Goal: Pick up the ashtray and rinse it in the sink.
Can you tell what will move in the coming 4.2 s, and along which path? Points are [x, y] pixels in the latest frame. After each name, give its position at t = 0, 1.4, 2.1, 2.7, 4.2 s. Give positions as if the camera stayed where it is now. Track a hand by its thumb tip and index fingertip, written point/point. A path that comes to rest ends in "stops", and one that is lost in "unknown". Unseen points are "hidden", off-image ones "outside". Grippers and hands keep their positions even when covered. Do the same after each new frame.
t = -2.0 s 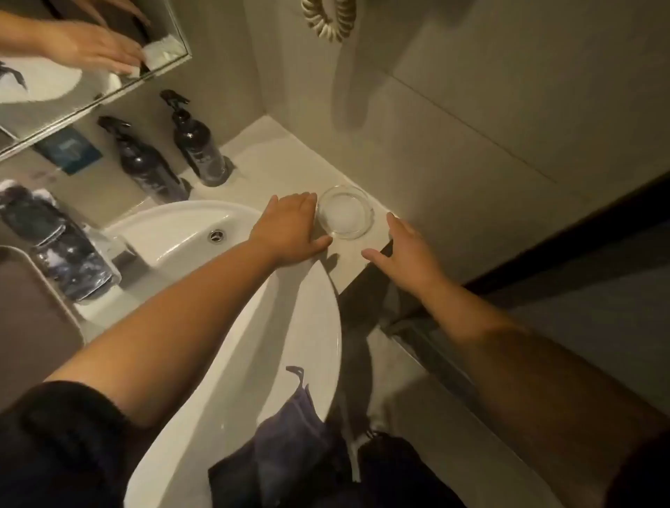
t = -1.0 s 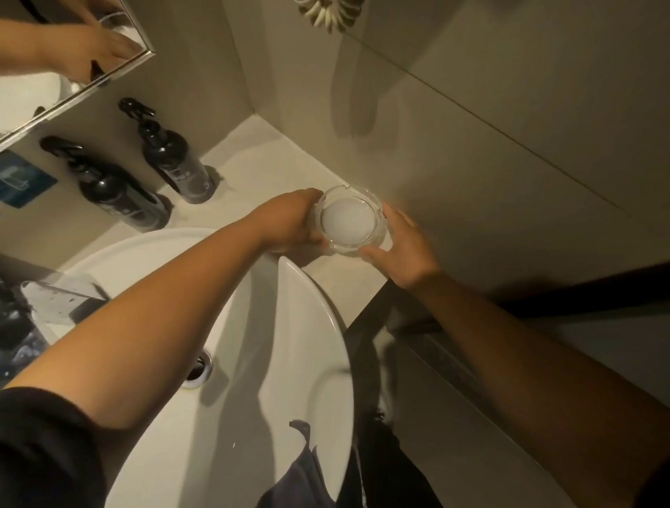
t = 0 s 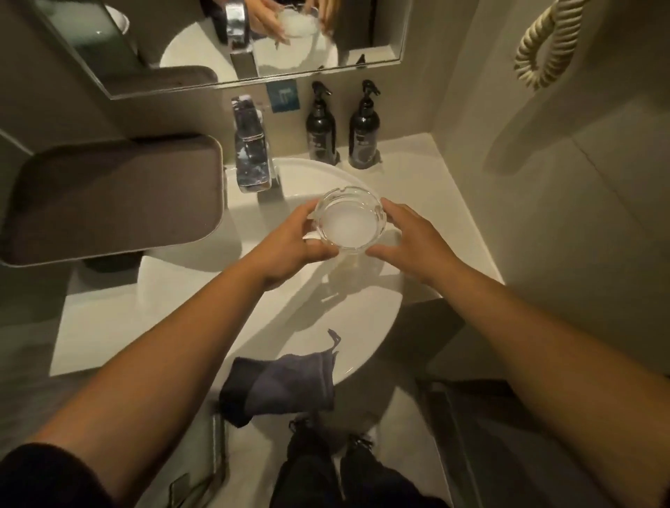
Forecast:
clear glass ashtray: [349, 219] [273, 236] [280, 234] [278, 237] [280, 228]
chrome faucet lever: [248, 119] [241, 113] [250, 101] stops
left hand: [337, 254]/[331, 203] [245, 224]/[257, 221] [242, 225]/[264, 216] [259, 242]/[260, 214] [271, 251]/[269, 254]
right hand: [365, 249]/[376, 198] [260, 145]/[231, 113] [256, 120]/[238, 75] [296, 222]/[294, 230] [275, 199]/[267, 205]

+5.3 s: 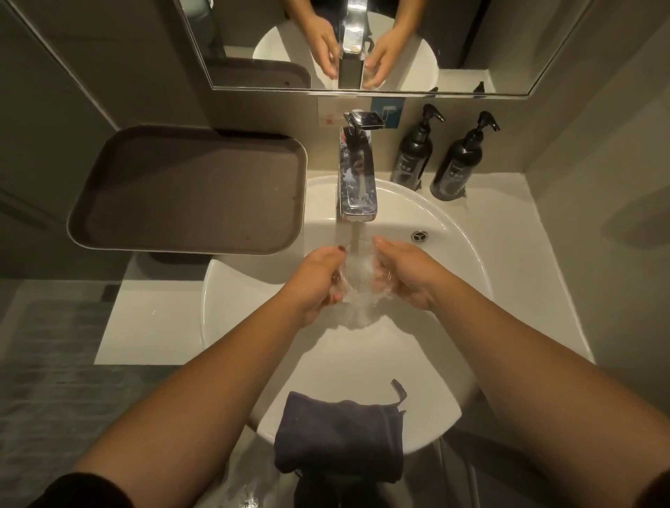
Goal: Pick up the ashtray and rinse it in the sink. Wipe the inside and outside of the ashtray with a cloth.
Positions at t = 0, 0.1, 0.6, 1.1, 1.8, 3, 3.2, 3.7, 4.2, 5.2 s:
clear glass ashtray: [361, 274] [359, 275] [347, 272] [341, 270] [350, 283] [354, 272] [360, 272] [351, 294] [349, 326] [279, 360]
dark blue-gray cloth: [339, 438] [339, 438] [339, 438] [339, 438] [339, 438] [339, 438] [339, 438] [339, 438] [339, 438] [309, 434]
chrome faucet lever: [364, 120] [364, 120] [364, 120] [361, 118] [365, 145] stops
left hand: [344, 247]/[349, 258] [341, 245]/[347, 262] [333, 248]/[349, 253] [333, 264]/[339, 255] [327, 283]/[347, 257] [344, 275]/[333, 258] [342, 277]/[339, 259] [336, 273]/[341, 281] [313, 291]/[359, 301] [240, 331]/[280, 331]
right hand: [374, 240]/[365, 255] [368, 243]/[358, 258] [343, 294]/[351, 283] [377, 159]/[367, 98] [400, 202]/[400, 144] [378, 260]/[384, 256] [384, 264]/[379, 250] [363, 279]/[369, 289] [363, 321]/[359, 328] outside/[296, 425]

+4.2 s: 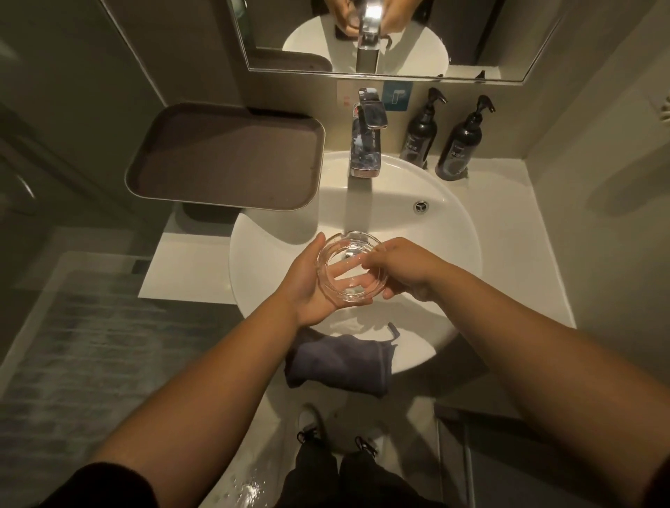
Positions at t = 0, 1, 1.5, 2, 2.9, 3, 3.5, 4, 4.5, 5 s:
clear glass ashtray: [352, 267] [292, 290] [292, 289] [294, 291] [309, 256] [315, 248] [329, 239] [319, 219] [302, 211] [317, 210]
dark blue-gray cloth: [340, 362] [314, 356] [314, 357] [355, 343] [325, 245] [330, 237] [343, 236] [326, 263] [311, 239] [333, 236]
left hand: [324, 235]/[361, 249] [262, 262]/[294, 267] [263, 263]/[294, 268] [267, 263]/[298, 269] [279, 228]/[313, 236] [285, 219]/[322, 226] [310, 213]/[348, 217] [303, 192]/[323, 199] [269, 177]/[317, 185] [289, 167]/[333, 187]
right hand: [363, 263]/[360, 269] [299, 403]/[303, 345] [302, 371]/[305, 354] [346, 333]/[341, 327] [343, 278]/[319, 249] [350, 269]/[329, 248] [359, 249]/[345, 244] [313, 249]/[295, 240] [313, 243]/[299, 248] [331, 238]/[320, 231]

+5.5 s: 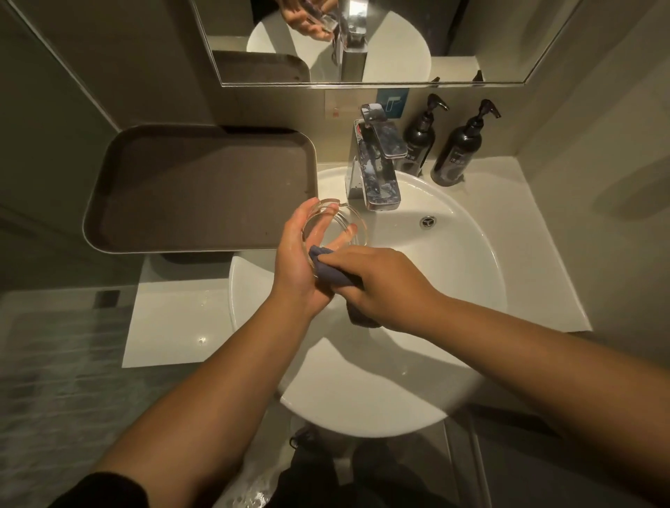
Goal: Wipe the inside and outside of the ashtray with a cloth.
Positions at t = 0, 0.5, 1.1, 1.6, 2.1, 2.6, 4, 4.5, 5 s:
clear glass ashtray: [334, 235] [328, 224] [340, 248] [351, 244] [355, 257] [356, 249] [362, 250] [359, 259] [345, 263]
dark blue-gray cloth: [340, 277] [332, 268] [338, 292] [356, 300] [368, 301] [362, 305] [357, 294] [370, 301] [384, 283]
left hand: [312, 206]/[334, 206] [290, 205]/[337, 201] [310, 224]/[335, 219] [312, 232]/[353, 228] [334, 221]/[357, 217] [323, 223]/[358, 220] [336, 225]/[377, 224] [336, 222]/[367, 220] [337, 226]/[374, 225]
right hand: [331, 279]/[317, 270] [345, 270]/[316, 252] [356, 305]/[322, 275] [357, 307]/[328, 278] [381, 310]/[344, 283] [362, 304]/[328, 275] [362, 306]/[341, 282] [370, 315]/[346, 299] [379, 253]/[368, 240]

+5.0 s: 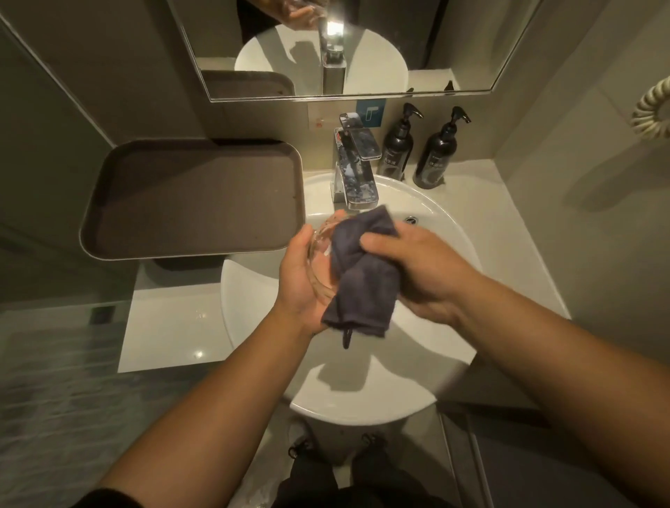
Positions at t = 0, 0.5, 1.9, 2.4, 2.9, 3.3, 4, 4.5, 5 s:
clear glass ashtray: [329, 259] [336, 252] [343, 247] [352, 247] [370, 264] [379, 261] [370, 232] [387, 248] [392, 255]
dark blue-gray cloth: [363, 272] [342, 256] [346, 267] [413, 228] [394, 224] [393, 215] [389, 276] [425, 229] [419, 220]
left hand: [319, 223]/[355, 223] [307, 222]/[348, 225] [323, 215]/[362, 216] [301, 211]/[359, 216] [331, 216]/[366, 236] [354, 220]/[369, 229] [330, 210]/[348, 211] [359, 214]/[364, 221] [365, 216]/[374, 238]
right hand: [357, 245]/[347, 234] [347, 283]/[337, 265] [368, 277]/[346, 279] [425, 195]/[405, 193] [390, 213]/[381, 225] [389, 208]/[381, 223] [406, 243]/[400, 225] [406, 233]/[397, 206] [399, 221]/[392, 202]

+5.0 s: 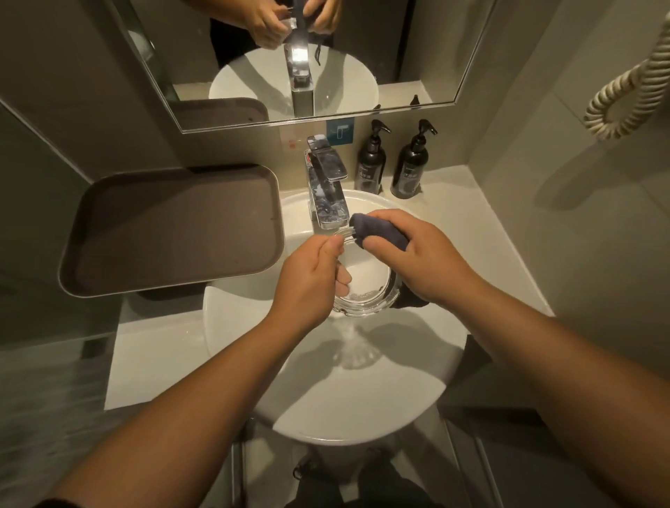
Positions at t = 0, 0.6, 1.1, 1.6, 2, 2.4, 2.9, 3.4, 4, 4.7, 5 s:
clear glass ashtray: [363, 272] [351, 265] [373, 288] [354, 249] [368, 266] [365, 248] [362, 244] [373, 261] [365, 251] [363, 234] [364, 243]
dark blue-gray cloth: [385, 237] [382, 275] [380, 245] [386, 255] [396, 244] [392, 218] [396, 253] [388, 220] [393, 259] [401, 211] [399, 241]
left hand: [334, 237]/[345, 256] [317, 253]/[336, 266] [345, 247]/[353, 272] [317, 219]/[335, 243] [330, 237]/[341, 265] [332, 213]/[341, 241] [330, 223]/[344, 245] [351, 209]/[354, 244] [327, 219]/[345, 246] [327, 200]/[344, 236] [330, 222]/[350, 245]
right hand: [366, 239]/[358, 222] [384, 250]/[381, 234] [367, 250]/[348, 234] [389, 230]/[383, 214] [382, 237]/[375, 225] [374, 204]/[364, 198] [395, 221]/[387, 213] [373, 215]/[362, 204] [399, 231]/[392, 221] [393, 197]/[383, 189] [403, 220]/[397, 207]

